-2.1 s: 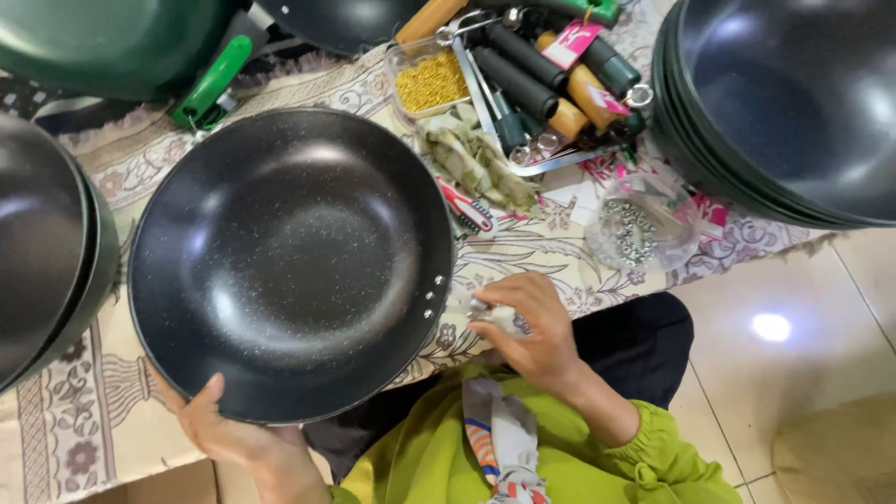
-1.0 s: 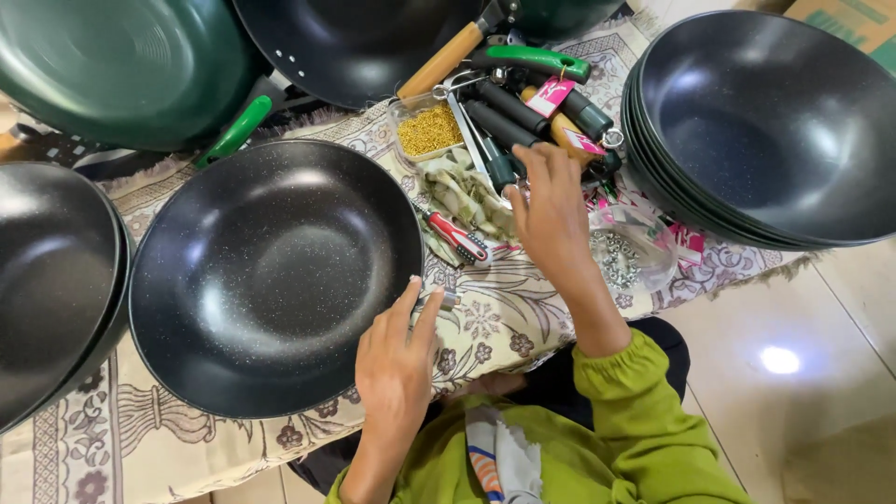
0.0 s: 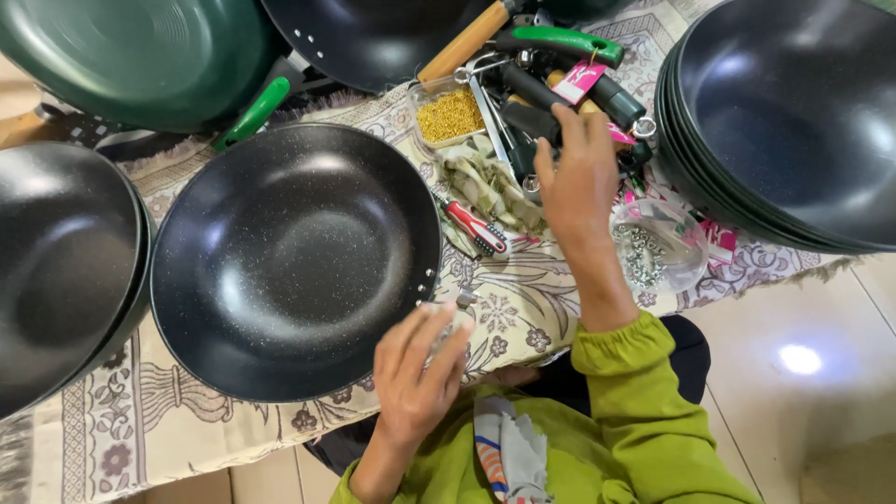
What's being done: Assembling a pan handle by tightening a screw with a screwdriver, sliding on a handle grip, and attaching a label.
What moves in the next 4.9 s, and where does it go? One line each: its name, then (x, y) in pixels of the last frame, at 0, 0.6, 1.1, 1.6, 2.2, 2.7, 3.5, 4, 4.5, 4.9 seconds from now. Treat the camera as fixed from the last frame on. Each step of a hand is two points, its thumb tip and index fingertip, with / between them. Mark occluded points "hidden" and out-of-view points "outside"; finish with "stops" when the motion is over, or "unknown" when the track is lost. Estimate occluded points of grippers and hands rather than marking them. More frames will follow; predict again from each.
black speckled wok: (295, 262) (294, 263) (293, 259) (296, 260) (295, 257) (295, 256) (294, 255) (290, 253) (296, 253) (304, 231)
black tubular handle grip: (532, 120) (564, 283) (595, 313) (549, 318) (541, 322) (540, 326) (523, 324) (520, 324) (520, 337) (506, 343)
left hand: (466, 343)/(466, 325) (464, 317)/(460, 306) (458, 302)/(458, 275) (456, 305)/(450, 280) (454, 308)/(454, 278) (457, 309)/(455, 280) (456, 309)/(453, 279) (435, 303)/(446, 275) (446, 310)/(445, 286) (433, 304)/(441, 290)
right hand: (544, 138)/(559, 104) (608, 309)/(613, 272) (620, 328)/(619, 300) (592, 336)/(603, 312) (581, 344)/(595, 320) (580, 352)/(596, 327) (562, 356)/(575, 321) (558, 359)/(573, 322) (552, 380)/(571, 345) (533, 393)/(554, 355)

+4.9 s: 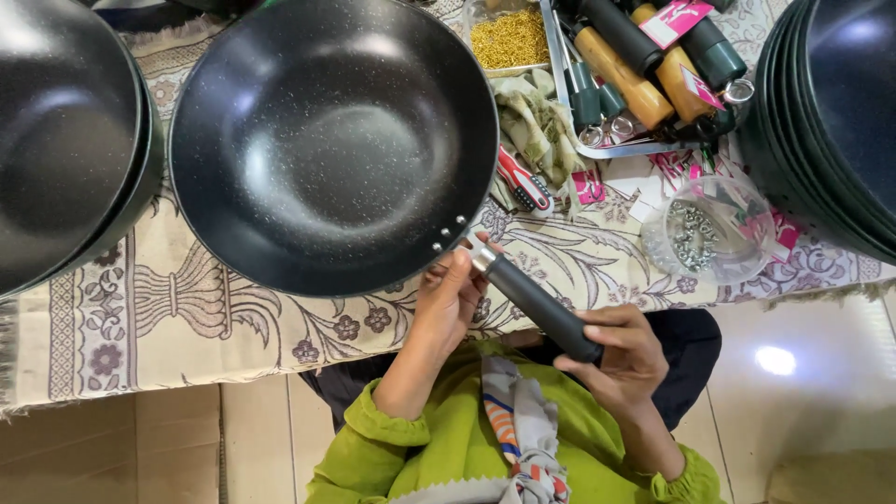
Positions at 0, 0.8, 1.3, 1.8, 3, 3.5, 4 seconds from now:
black speckled wok: (333, 144) (317, 125) (312, 126) (312, 127) (319, 125) stops
black tubular handle grip: (545, 308) (521, 283) (520, 282) (521, 282) (524, 279) (525, 266) (525, 266)
green end cap with long eye bolt: hidden hidden hidden hidden (671, 216) (690, 347) (672, 359)
left hand: (465, 252)/(474, 238) (477, 265)/(477, 225) (516, 291)/(516, 246) (516, 291)/(515, 248) (523, 286)/(520, 242) (519, 276)/(518, 236) (518, 277)/(517, 235)
right hand: (559, 363)/(591, 329) (540, 329)/(568, 300) (606, 337)/(586, 266) (596, 134)/(619, 132) (690, 242)/(673, 235) (725, 361)/(713, 355) (706, 375)/(699, 367)

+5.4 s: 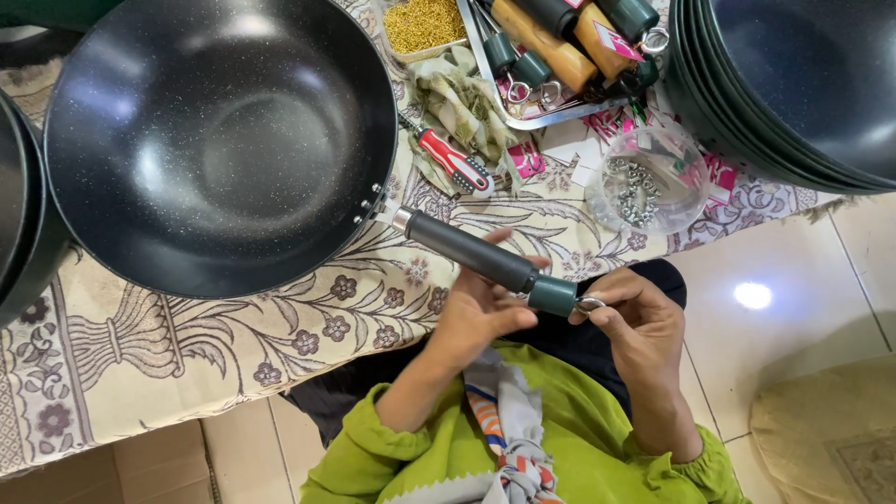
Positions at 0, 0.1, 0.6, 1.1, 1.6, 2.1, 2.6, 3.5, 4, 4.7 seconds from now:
left hand: (538, 321)/(505, 230) (556, 328)/(529, 240) (550, 305)/(521, 225) (538, 314)/(531, 246) (533, 310)/(527, 240) (528, 292)/(511, 220) (441, 229)/(420, 172) (453, 226)/(434, 192) (440, 232)/(436, 197) (447, 239)/(447, 197)
right hand: (593, 313)/(591, 299) (590, 314)/(591, 300) (595, 317)/(593, 308) (580, 327)/(588, 314) (546, 328)/(571, 261) (544, 309)/(564, 261) stops

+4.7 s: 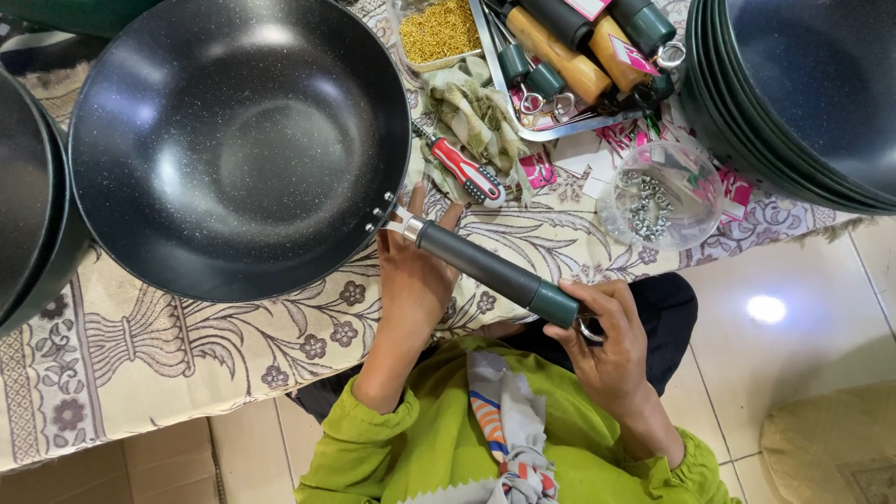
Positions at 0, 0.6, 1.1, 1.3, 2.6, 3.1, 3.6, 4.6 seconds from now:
left hand: (455, 248)/(457, 206) (483, 286)/(470, 287) (483, 273)/(497, 289) (481, 281)/(496, 283) (532, 324)/(537, 278) stops
right hand: (551, 321)/(567, 275) (550, 322)/(569, 273) (555, 319)/(570, 271) (556, 318)/(571, 268) (602, 330)/(579, 345) (585, 338)/(603, 309) (613, 322)/(596, 312) (596, 326)/(579, 337)

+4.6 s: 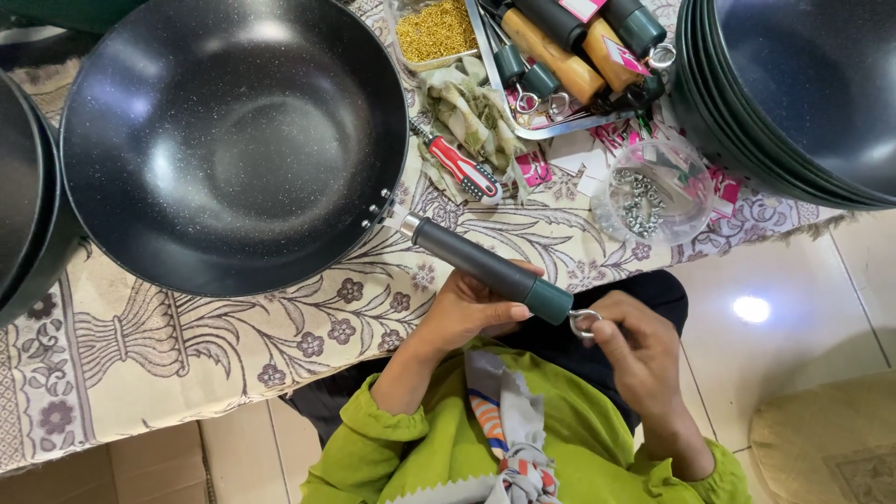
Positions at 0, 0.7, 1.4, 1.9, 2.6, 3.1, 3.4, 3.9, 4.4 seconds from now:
black speckled wok: (234, 143) (232, 145) (232, 141) (229, 138) (224, 139) (221, 132) (220, 133) (217, 133) (226, 134)
left hand: (526, 318)/(532, 271) (527, 317)/(532, 271) (527, 320)/(530, 273) (524, 317)/(522, 265) (485, 293)/(520, 264) (486, 284)/(508, 255) (486, 284)/(506, 257) (485, 282)/(507, 255) (488, 276)/(507, 245)
right hand: (595, 319)/(578, 331) (596, 312)/(571, 342) (596, 315)/(570, 344) (586, 338)/(568, 314) (560, 340)/(573, 323) (573, 326)/(576, 309) (554, 339)/(581, 302) (585, 314)/(561, 330) (534, 318)/(552, 262)

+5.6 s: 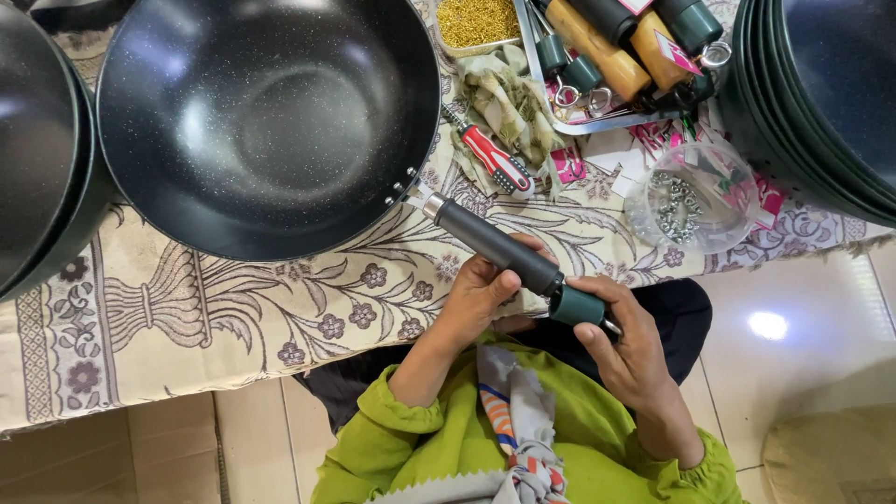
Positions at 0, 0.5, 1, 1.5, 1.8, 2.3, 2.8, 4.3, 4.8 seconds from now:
left hand: (515, 274)/(538, 242) (562, 321)/(547, 236) (554, 304)/(540, 238) (557, 310)/(542, 235) (552, 307)/(538, 241) (555, 315)/(539, 239) (554, 306)/(535, 236) stops
right hand: (587, 322)/(580, 278) (569, 314)/(578, 268) (595, 323)/(609, 313) (595, 323)/(608, 315) (598, 323)/(616, 319) (590, 334)/(601, 328) (592, 331)/(608, 309) (595, 322)/(616, 295) (580, 340)/(624, 294)

